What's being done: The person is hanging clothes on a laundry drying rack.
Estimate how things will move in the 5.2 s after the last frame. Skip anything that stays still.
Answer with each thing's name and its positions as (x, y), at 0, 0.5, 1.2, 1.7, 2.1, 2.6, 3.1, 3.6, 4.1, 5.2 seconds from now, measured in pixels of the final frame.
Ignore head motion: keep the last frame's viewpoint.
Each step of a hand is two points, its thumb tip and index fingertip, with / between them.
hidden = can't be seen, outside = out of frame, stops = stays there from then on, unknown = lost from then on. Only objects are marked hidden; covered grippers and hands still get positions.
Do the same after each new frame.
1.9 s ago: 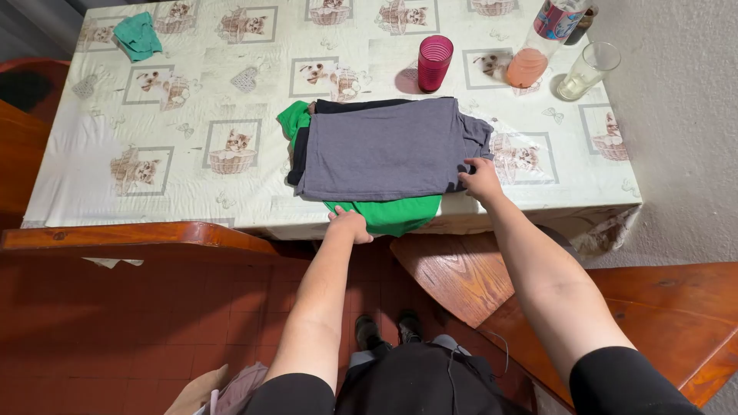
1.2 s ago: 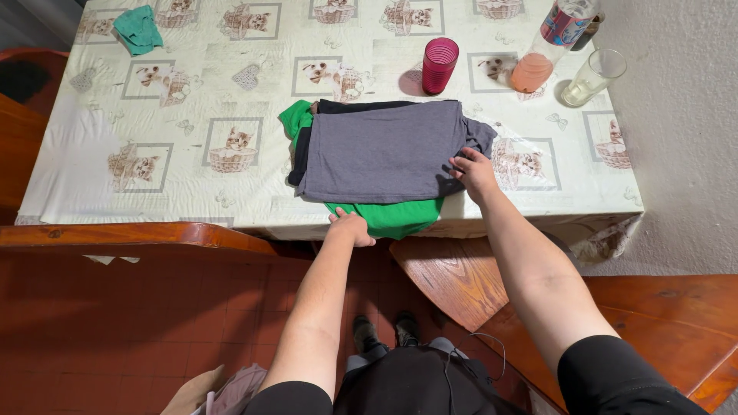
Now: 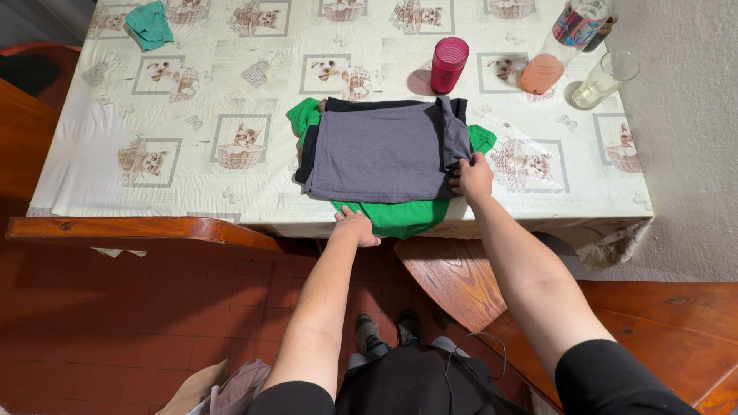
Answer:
gray t-shirt: (387, 151) (381, 156) (374, 163) (368, 166) (367, 172) (389, 195) (393, 204) (380, 245) (371, 290) (366, 347)
left hand: (377, 242)/(362, 222) (378, 245)/(362, 223) (378, 246)/(359, 220) (379, 248)/(358, 219) (375, 250)/(357, 218) (376, 231)/(338, 202) (344, 236)/(341, 225) (319, 270)/(322, 250) (327, 325)/(338, 298) (311, 396)/(294, 389)
right hand: (460, 161)/(464, 159) (432, 183)/(430, 178) (426, 197)/(447, 157) (429, 178)/(438, 165) (425, 166)/(426, 160) (434, 175)/(436, 168) (447, 190)/(444, 176) (416, 239)/(460, 187) (412, 237)/(419, 222) (420, 295)/(426, 264)

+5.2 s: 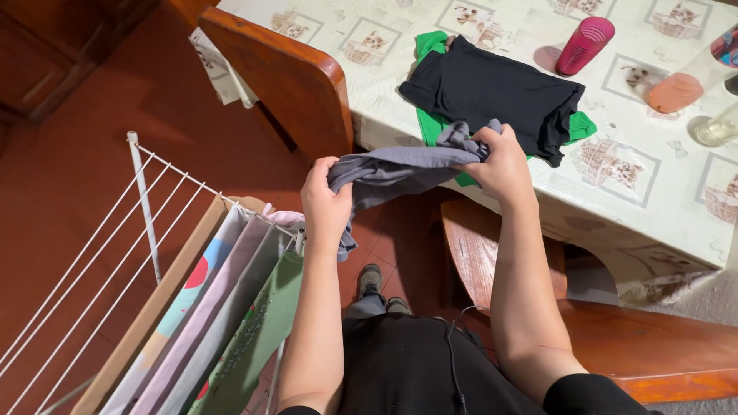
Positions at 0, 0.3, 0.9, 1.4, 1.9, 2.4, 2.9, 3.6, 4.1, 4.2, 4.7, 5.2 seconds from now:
gray t-shirt: (398, 173) (393, 178) (351, 182) (299, 188) (237, 235) (180, 306) (182, 337) (158, 316) (160, 303) (160, 299) (159, 270) (161, 260)
left hand: (346, 175)/(339, 162) (346, 193)/(335, 171) (296, 218)/(278, 199) (231, 244)/(197, 246) (180, 296)/(138, 276) (118, 375)/(65, 361) (88, 397)/(58, 405) (83, 409)/(47, 414) (79, 390)/(40, 393) (78, 387)/(39, 386) (87, 365)/(60, 343) (87, 355)/(56, 336)
right hand: (457, 165)/(474, 142) (448, 159)/(458, 140) (410, 138)/(416, 128) (374, 136)/(372, 128) (308, 187)/(289, 178) (274, 254)/(253, 237) (270, 272)/(256, 259) (252, 238)/(248, 228) (244, 227)/(246, 214) (240, 224)/(242, 212) (252, 196)/(219, 185) (252, 188)/(228, 178)

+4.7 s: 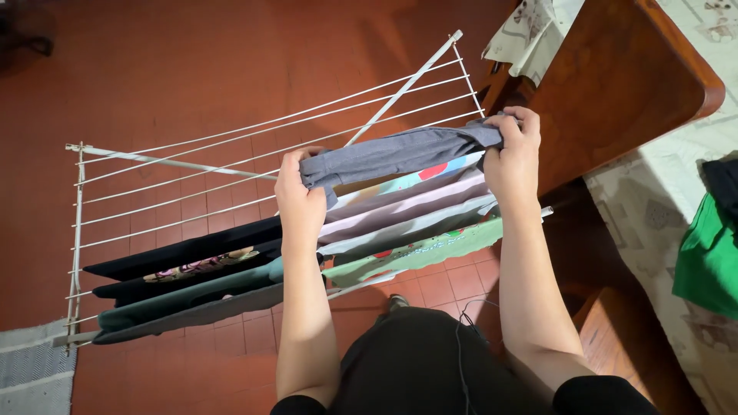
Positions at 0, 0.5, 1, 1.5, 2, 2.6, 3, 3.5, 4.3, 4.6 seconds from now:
gray t-shirt: (399, 154) (401, 148) (365, 164) (285, 180) (211, 209) (183, 206) (207, 202) (217, 212) (206, 217) (190, 208)
left hand: (314, 181)/(316, 153) (317, 174)/(319, 146) (288, 185)/(271, 166) (207, 211)/(186, 198) (121, 226)/(89, 207) (128, 221)/(99, 208) (148, 230)/(143, 223) (152, 226)/(152, 225) (127, 219)/(127, 226) (91, 200)/(107, 190)
right hand: (498, 152)/(486, 124) (496, 145)/(487, 123) (443, 141)/(445, 133) (374, 161)/(369, 150) (305, 176)/(304, 169) (253, 177)/(249, 170) (266, 194)/(264, 191) (261, 206)/(269, 206) (267, 182)/(271, 182) (271, 172)/(270, 164)

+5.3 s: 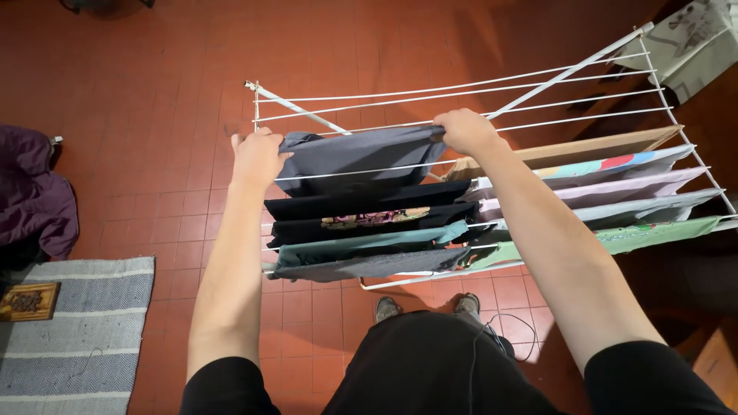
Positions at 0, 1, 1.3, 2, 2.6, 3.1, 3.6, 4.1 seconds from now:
gray t-shirt: (360, 159) (370, 176) (366, 172) (370, 174) (367, 178) (368, 169) (367, 178) (366, 181)
left hand: (289, 156)/(280, 146) (330, 187)/(312, 191) (324, 178)/(312, 184) (311, 180)/(289, 178) (297, 174)/(294, 174) (281, 166)/(281, 166) (297, 185)/(291, 172) (289, 183)/(291, 183)
right hand: (448, 137)/(440, 131) (422, 180)/(421, 171) (414, 177)/(418, 169) (439, 153)/(446, 152) (435, 156)/(436, 159) (458, 140)/(457, 143) (451, 164)/(457, 152) (446, 167)/(446, 163)

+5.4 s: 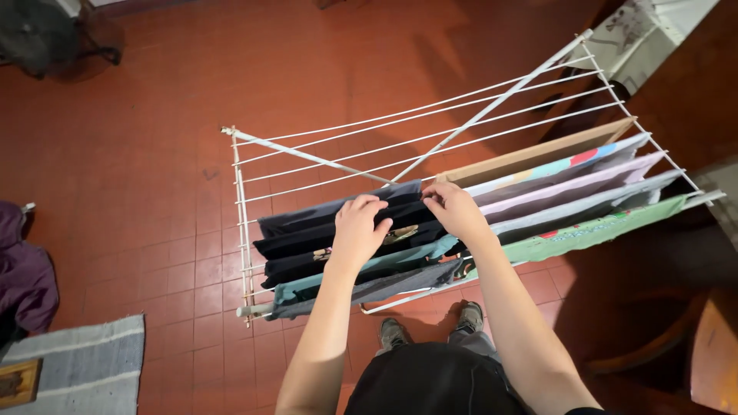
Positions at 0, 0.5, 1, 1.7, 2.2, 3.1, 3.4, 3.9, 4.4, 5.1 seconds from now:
left hand: (390, 223)/(385, 206) (438, 233)/(434, 212) (500, 237)/(497, 214) (620, 262)/(623, 237) (686, 289)/(692, 263) outside outside outside outside outside
right hand: (425, 201)/(425, 194) (478, 215)/(479, 205) (551, 221)/(557, 207) (696, 256)/(704, 247) outside outside outside outside outside outside

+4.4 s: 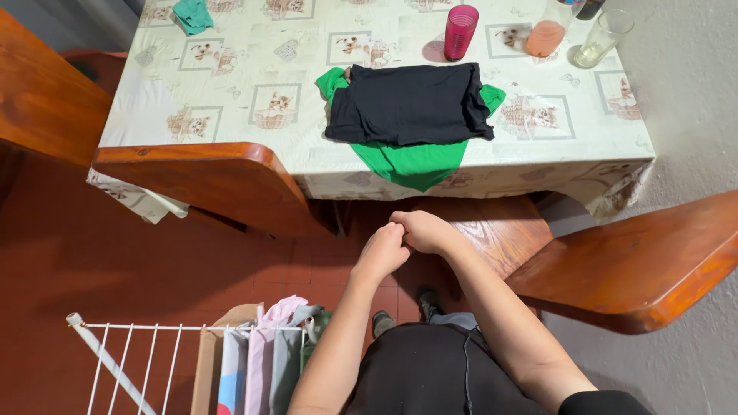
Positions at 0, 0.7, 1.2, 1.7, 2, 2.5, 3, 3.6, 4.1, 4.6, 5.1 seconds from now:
black t-shirt: (409, 104) (409, 104) (409, 104) (409, 104) (409, 104) (401, 97) (402, 93) (400, 93) (397, 88) (384, 73) (382, 88)
left hand: (406, 247)/(404, 238) (435, 200)/(427, 183) (413, 195)/(404, 173) (392, 177)/(385, 153) (381, 179)/(385, 154) (385, 179)/(385, 155) (388, 177)/(386, 154) (389, 176)/(387, 153) (388, 176)/(387, 153) (387, 175)/(386, 152) (387, 180)/(388, 171)
right hand: (402, 235)/(394, 226) (439, 179)/(448, 161) (439, 180)/(446, 154) (441, 175)/(445, 155) (448, 167)/(447, 160) (470, 120)/(484, 111) (458, 126)/(464, 122) (456, 127)/(470, 119) (448, 98)/(462, 97) (406, 97)/(410, 87) (414, 86)/(412, 71)

